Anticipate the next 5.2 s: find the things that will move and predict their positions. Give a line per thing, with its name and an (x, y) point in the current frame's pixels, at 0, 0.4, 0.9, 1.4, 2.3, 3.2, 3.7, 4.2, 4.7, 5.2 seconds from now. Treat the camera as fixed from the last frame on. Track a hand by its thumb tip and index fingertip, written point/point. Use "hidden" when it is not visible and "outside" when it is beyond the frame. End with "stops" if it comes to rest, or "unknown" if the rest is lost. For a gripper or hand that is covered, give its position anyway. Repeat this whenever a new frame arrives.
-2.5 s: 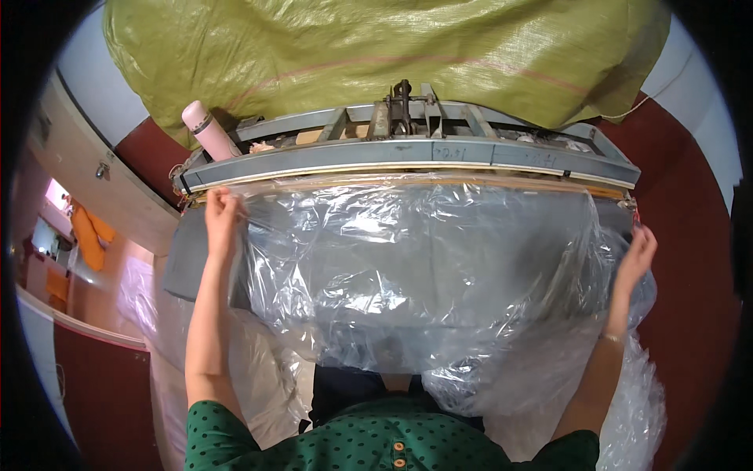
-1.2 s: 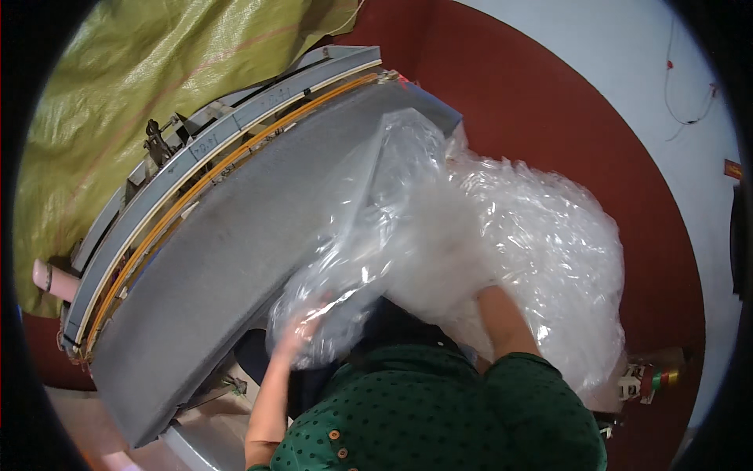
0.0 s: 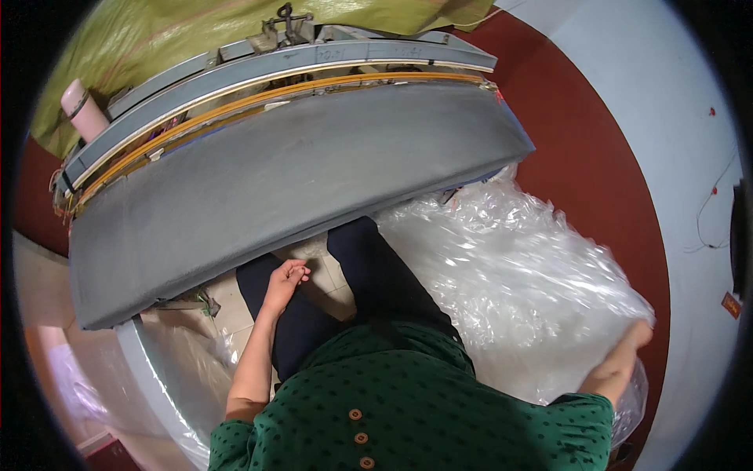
clear plastic sheet: (529, 300) (333, 351) stops
clear plastic sheet: (177, 383) (177, 383) (179, 421) (158, 451) (318, 285) (241, 236) (300, 163) (225, 214) (217, 235) (180, 356)
left hand: (303, 269)/(306, 264) (252, 274)/(252, 268) (159, 385)/(152, 378) (133, 464)/(132, 465) (249, 331)/(232, 317) (112, 245)/(97, 241) (102, 239)/(91, 230) (69, 286)/(63, 282) outside outside
right hand: (643, 321)/(640, 324) (611, 215)/(621, 198) (428, 110)/(411, 89) (311, 137)/(300, 127) (538, 129)/(536, 129) (518, 119)/(520, 118) (465, 125)/(469, 111) (461, 126)/(474, 102) (430, 83)/(431, 73) (406, 86)/(407, 68)

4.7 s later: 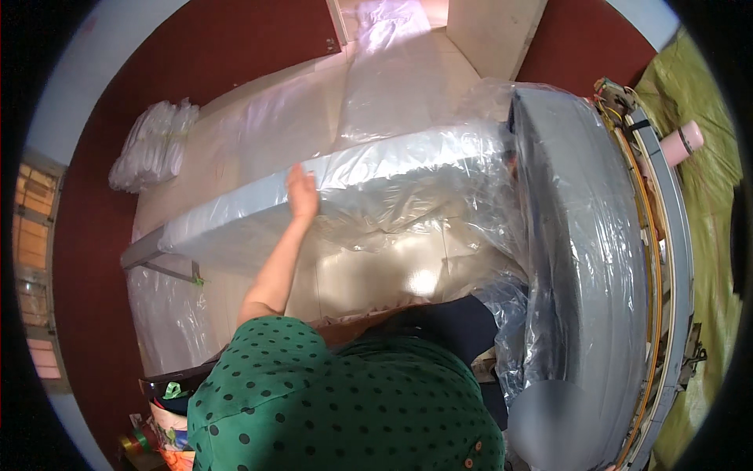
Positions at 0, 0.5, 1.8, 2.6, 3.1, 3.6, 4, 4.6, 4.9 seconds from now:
clear plastic sheet: (553, 259) (536, 252) (602, 423) (562, 425) (557, 414) (560, 386) (594, 307) (557, 305) (559, 319)
left hand: (312, 176)/(298, 165) (201, 206)/(201, 202) (692, 280)/(689, 283) (616, 320)/(611, 310) (613, 321)/(609, 315) (545, 246)/(542, 251) (606, 40)/(614, 32) (607, 204)/(613, 188) (617, 209)/(612, 201)
right hand: (614, 465)/(620, 464) (623, 450)/(633, 449) unknown

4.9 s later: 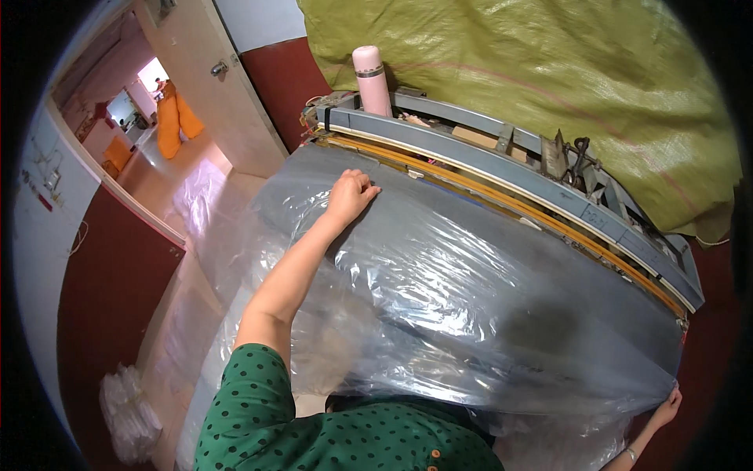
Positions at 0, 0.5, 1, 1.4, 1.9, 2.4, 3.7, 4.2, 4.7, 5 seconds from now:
clear plastic sheet: (429, 300) (462, 324) (510, 312) (515, 305) (486, 287) (421, 297) (445, 307) (435, 322) (444, 327) (492, 308)
left hand: (375, 190)/(365, 191) (401, 196)/(398, 191) (347, 149)/(348, 157) (349, 142)/(346, 148) (365, 152)/(363, 152) (324, 178)/(314, 166) (324, 193)/(328, 169) (371, 206)/(363, 198) (379, 192)/(373, 184) (347, 147)/(350, 153)
right hand: (675, 390)/(675, 389) (674, 418)/(674, 418) (675, 316)/(674, 318) (678, 312)/(677, 316) (675, 270)/(681, 270) (485, 237)/(492, 241) (669, 376)/(668, 381) (676, 383)/(675, 383) (680, 408)/(679, 403) (688, 353)/(687, 350)

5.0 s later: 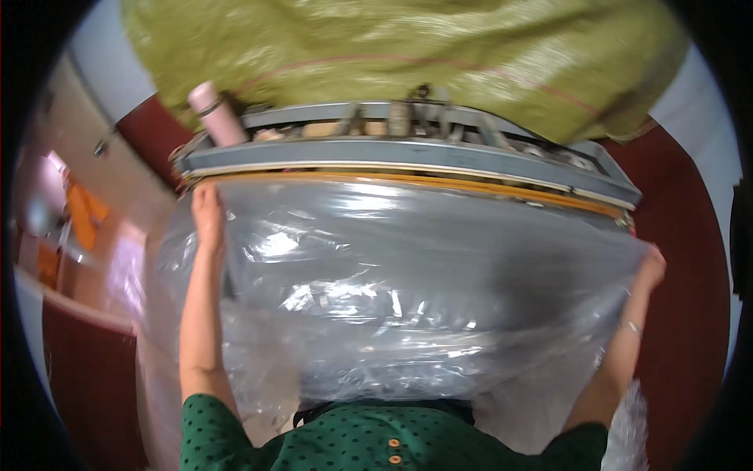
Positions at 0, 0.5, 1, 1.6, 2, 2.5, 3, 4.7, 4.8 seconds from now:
clear plastic sheet: (400, 288) (424, 282) (412, 289) (320, 305) (371, 328) (412, 333) (400, 331) (408, 294) (416, 292)
left hand: (220, 183)/(225, 187) (228, 177)/(228, 185) (226, 180)/(227, 182) (185, 227)/(179, 220) (308, 290)/(313, 285) (376, 345)/(383, 319) (260, 269)/(255, 251) (268, 183)/(273, 188) (265, 179)/(271, 184)
right hand: (657, 254)/(654, 251) (626, 217)/(627, 222) (634, 217)/(638, 216) (336, 227)/(346, 226) (532, 233)/(535, 236) (613, 258)/(614, 262) (612, 260)/(613, 266) (651, 254)/(649, 249) (647, 245)/(645, 242)

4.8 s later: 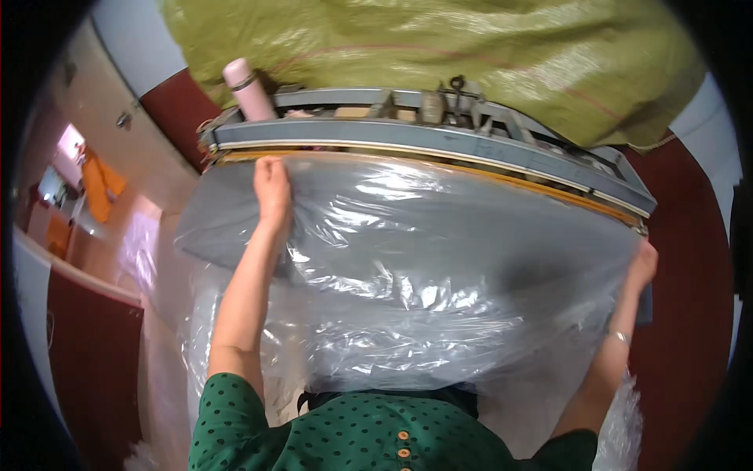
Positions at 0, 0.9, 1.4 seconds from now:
clear plastic sheet: (424, 277) (432, 278) (429, 317)
left hand: (279, 160)/(285, 166) (260, 160)/(263, 172) (380, 214)/(381, 221)
right hand: (644, 245)/(642, 242) (608, 212)/(612, 212) (663, 282)/(669, 279)

